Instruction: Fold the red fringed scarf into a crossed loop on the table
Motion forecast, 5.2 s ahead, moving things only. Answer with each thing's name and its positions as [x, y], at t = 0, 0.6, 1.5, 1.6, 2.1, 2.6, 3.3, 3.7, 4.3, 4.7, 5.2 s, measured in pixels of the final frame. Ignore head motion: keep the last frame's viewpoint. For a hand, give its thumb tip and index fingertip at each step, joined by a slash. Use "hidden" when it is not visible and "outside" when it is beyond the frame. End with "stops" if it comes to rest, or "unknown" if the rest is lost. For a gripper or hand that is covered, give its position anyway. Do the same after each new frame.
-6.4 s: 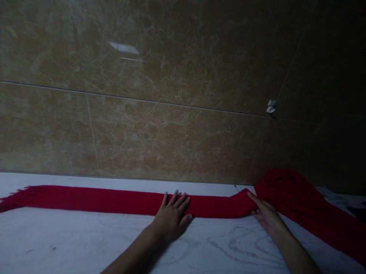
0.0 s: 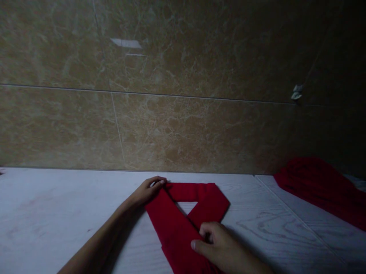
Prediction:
red fringed scarf: [182, 225] [185, 229] [187, 227] [187, 227] [186, 223] [205, 215] [208, 213] stops
left hand: [166, 181]/[167, 183] [169, 182]/[165, 188] [156, 172]/[154, 182] [161, 177]/[155, 190] [165, 180]/[160, 188] [180, 175]/[177, 179] [191, 189]/[189, 178] [185, 189]/[184, 181] [183, 188]/[181, 177] [184, 188]/[183, 179] [184, 188]/[183, 180]
right hand: [192, 244]/[202, 243] [210, 252]/[206, 242] [224, 205]/[222, 207] [221, 186]/[220, 190] [209, 181]/[214, 186] [223, 177]/[225, 181] [216, 188]/[213, 180] stops

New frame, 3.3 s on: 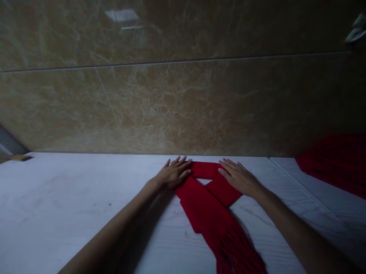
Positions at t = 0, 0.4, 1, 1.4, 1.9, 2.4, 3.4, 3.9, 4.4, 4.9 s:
left hand: [190, 172]/[190, 161] [184, 172]/[184, 163] [182, 171]/[182, 160] [183, 171]/[183, 162] [183, 171]/[184, 163] [210, 187]/[210, 182] [223, 213]/[223, 210] [221, 214]/[220, 212] [221, 209]/[221, 212] [206, 181]/[208, 184]
right hand: [219, 171]/[217, 163] [220, 170]/[218, 164] [221, 171]/[219, 164] [222, 170]/[220, 164] [222, 171]/[219, 165] [220, 172]/[218, 164] [217, 174]/[214, 166] [217, 174]/[214, 166] [216, 176]/[212, 167] [216, 174]/[212, 175]

